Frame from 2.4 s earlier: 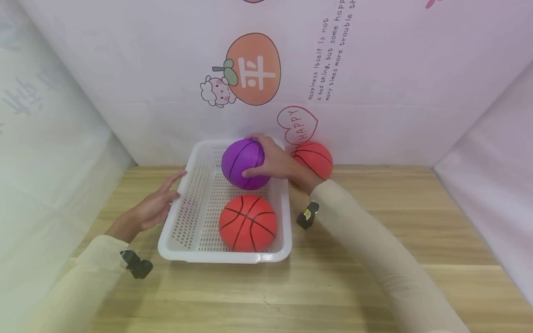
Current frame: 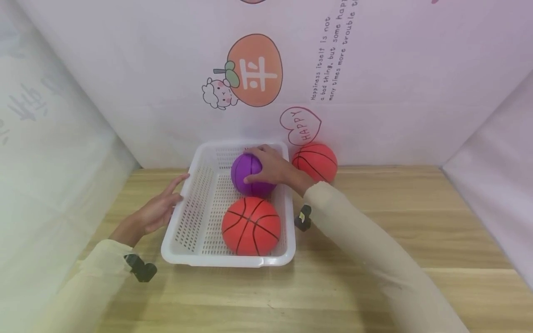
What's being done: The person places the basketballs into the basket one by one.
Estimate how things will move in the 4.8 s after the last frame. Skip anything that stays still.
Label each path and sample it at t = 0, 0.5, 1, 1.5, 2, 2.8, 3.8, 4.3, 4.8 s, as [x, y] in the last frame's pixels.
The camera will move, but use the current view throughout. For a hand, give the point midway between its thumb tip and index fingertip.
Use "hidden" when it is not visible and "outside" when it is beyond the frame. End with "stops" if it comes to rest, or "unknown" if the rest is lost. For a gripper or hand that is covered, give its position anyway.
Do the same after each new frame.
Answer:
right hand: [248, 165] [250, 164] [260, 158] [271, 155] [285, 152] [309, 152] [334, 159] [332, 160] [326, 161]

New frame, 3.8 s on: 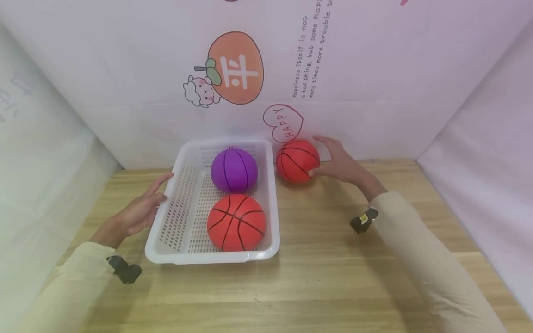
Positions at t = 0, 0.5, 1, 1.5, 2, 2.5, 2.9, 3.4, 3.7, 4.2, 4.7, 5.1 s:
red basketball: [298, 162] [298, 162] [297, 162] [296, 162] [294, 162] [295, 162] [297, 156] [298, 150] [291, 144] [272, 146] [252, 147] [235, 151]
right hand: [316, 155] [314, 156] [308, 157] [302, 155] [297, 156] [297, 155] [301, 151] [300, 144] [293, 140] [275, 142] [255, 142] [238, 147]

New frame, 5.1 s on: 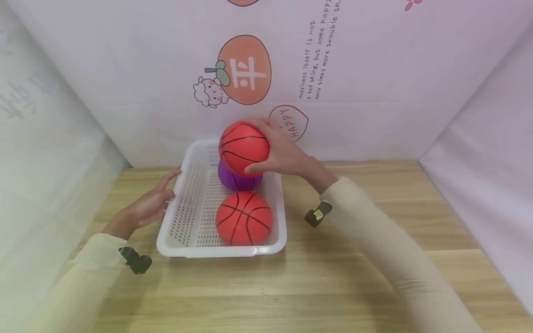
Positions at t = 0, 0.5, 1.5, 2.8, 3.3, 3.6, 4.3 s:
red basketball: [245, 149] [223, 160] [205, 171] [204, 180] [201, 182] stops
right hand: [247, 145] [224, 156] [205, 169] [204, 183] stops

